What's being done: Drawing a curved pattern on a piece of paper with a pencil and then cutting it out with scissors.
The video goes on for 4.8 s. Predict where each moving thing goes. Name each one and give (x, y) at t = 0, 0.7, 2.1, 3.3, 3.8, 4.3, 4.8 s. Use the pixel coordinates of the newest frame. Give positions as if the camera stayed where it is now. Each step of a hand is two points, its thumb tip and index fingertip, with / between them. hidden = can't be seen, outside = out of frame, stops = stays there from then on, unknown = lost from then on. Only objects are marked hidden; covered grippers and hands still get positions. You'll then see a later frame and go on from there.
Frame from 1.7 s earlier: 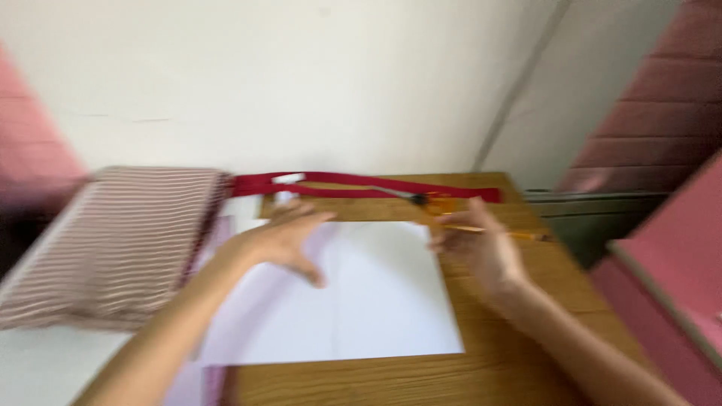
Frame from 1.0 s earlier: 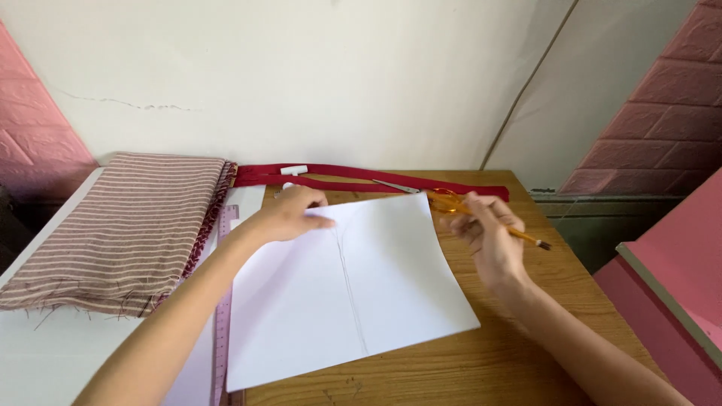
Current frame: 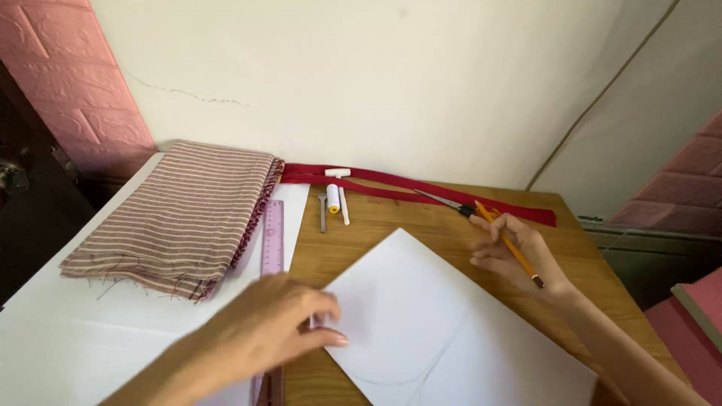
white paper sheet with drawn curves: (451, 338) (449, 269) stops
orange pencil: (508, 244) (436, 258) (423, 282) (419, 269) (424, 267) (433, 247) (420, 259)
left hand: (347, 355)/(332, 349) (368, 328)/(342, 238) (368, 348)/(351, 246) (367, 356)/(352, 244) stops
right hand: (475, 259)/(493, 244) (420, 231)/(415, 262) (391, 271)/(427, 288) (387, 255)/(416, 279) (392, 250)/(416, 276) (411, 228)/(418, 253) (390, 239)/(416, 264)

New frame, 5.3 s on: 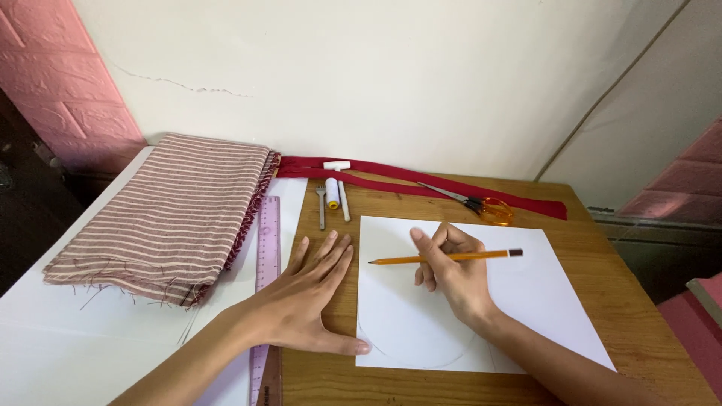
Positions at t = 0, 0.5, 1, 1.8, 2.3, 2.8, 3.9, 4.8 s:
orange pencil: (446, 257) (430, 274) (429, 263) (426, 266) (427, 258) (434, 241) (427, 217) (424, 228)
right hand: (412, 234)/(435, 263) (392, 261)/(427, 280) (396, 244)/(430, 268) (404, 248)/(441, 264) (411, 237)/(440, 257) (421, 222)/(444, 247) (415, 197)/(432, 224) (412, 206)/(437, 228)

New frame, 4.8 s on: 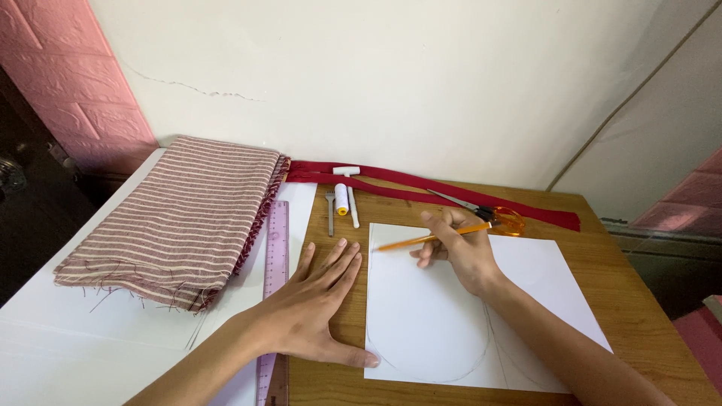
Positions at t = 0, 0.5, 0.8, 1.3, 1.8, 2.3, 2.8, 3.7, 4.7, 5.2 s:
orange pencil: (434, 237) (433, 246) (442, 259) (441, 264) (441, 283) (441, 290) (446, 288) (448, 314) (416, 207) (416, 207)
left hand: (375, 365)/(360, 252) (376, 365)/(360, 253) (375, 366)/(360, 252) (375, 367)/(360, 253) (375, 367)/(360, 253) (374, 366)/(360, 255) (374, 367)/(360, 254) (374, 367)/(360, 254) (386, 388)/(409, 343) outside/(418, 337)
right hand: (422, 214)/(447, 237) (424, 220)/(445, 243) (431, 233)/(450, 262) (428, 242)/(454, 271) (424, 253)/(455, 281) (420, 260)/(445, 287) (432, 265)/(458, 296) (425, 283)/(462, 312) (456, 206)/(430, 198) (530, 218)/(513, 221)

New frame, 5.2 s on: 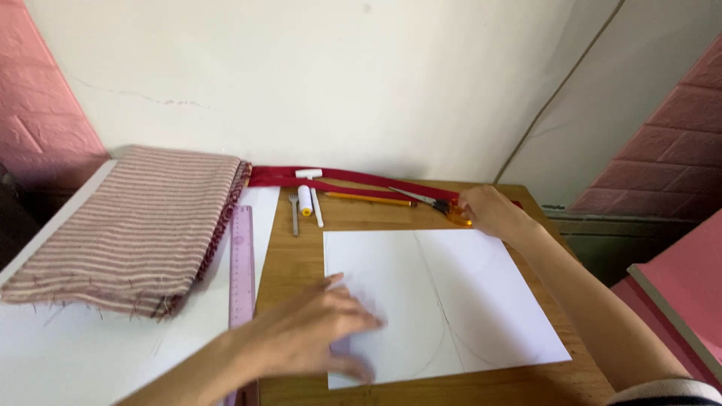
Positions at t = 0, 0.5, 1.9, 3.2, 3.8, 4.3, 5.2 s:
white paper sheet with drawn curves: (437, 297) (435, 297) (314, 152) (317, 110) (365, 120) (368, 130) (376, 150)
orange-handled scissors: (441, 206) (489, 198) (476, 237) (391, 316) (387, 273) (384, 277) (382, 290)
left hand: (371, 385)/(382, 322) (407, 288)/(388, 224) (323, 258)/(306, 268) (274, 212)/(209, 225) (305, 240)/(272, 250) (304, 244)/(269, 247) (302, 247)/(246, 207)
right hand: (480, 209)/(466, 212) (505, 220)/(502, 209) (425, 245)/(430, 242) (401, 327)/(375, 339) (389, 285)/(365, 310) (383, 290)/(361, 305) (387, 295)/(358, 326)

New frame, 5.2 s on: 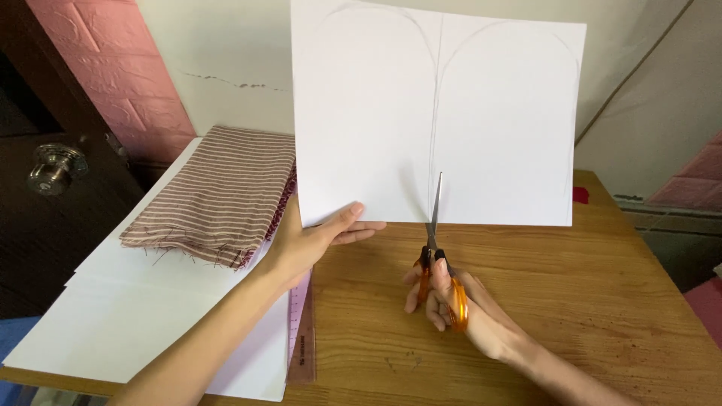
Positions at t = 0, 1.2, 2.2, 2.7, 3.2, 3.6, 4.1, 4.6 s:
left hand: (361, 208)/(312, 175) (364, 211)/(341, 208) (361, 214)/(334, 210) (361, 214)/(332, 220) (361, 215)/(331, 225) (362, 217)/(338, 225) (366, 225)/(337, 221) (367, 225)/(355, 236)
right hand: (438, 259)/(407, 290) (438, 261)/(411, 288) (431, 271)/(430, 310) (426, 272)/(432, 312) (418, 275)/(429, 306) (414, 282)/(423, 305) (424, 271)/(430, 301) (422, 272)/(433, 301)

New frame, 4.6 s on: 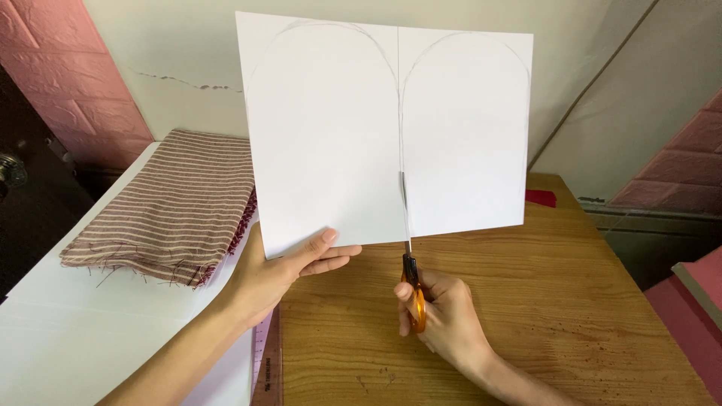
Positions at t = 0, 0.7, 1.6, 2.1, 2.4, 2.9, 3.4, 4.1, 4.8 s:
white paper sheet with drawn curves: (400, 134) (411, 143) (415, 150) (404, 143) (402, 148) (410, 153) (380, 145) (428, 171) (428, 171)
orange-handled scissors: (410, 262) (414, 255) (417, 255) (406, 245) (406, 249) (420, 240) (409, 235) (433, 214) (432, 218)
left hand: (334, 238)/(323, 249) (342, 245)/(297, 210) (346, 248)/(331, 235) (336, 241)/(323, 250) (337, 241)/(320, 211) (340, 248)/(291, 194) (322, 232)/(257, 210) (351, 259)/(347, 252) (353, 259)/(349, 262)
right hand: (394, 284)/(406, 313) (401, 275)/(406, 303) (402, 272)/(405, 298) (399, 275)/(387, 292) (398, 278)/(390, 296) (420, 261)/(387, 281) (435, 255)/(394, 291) (434, 239)/(416, 269) (425, 241)/(412, 262)

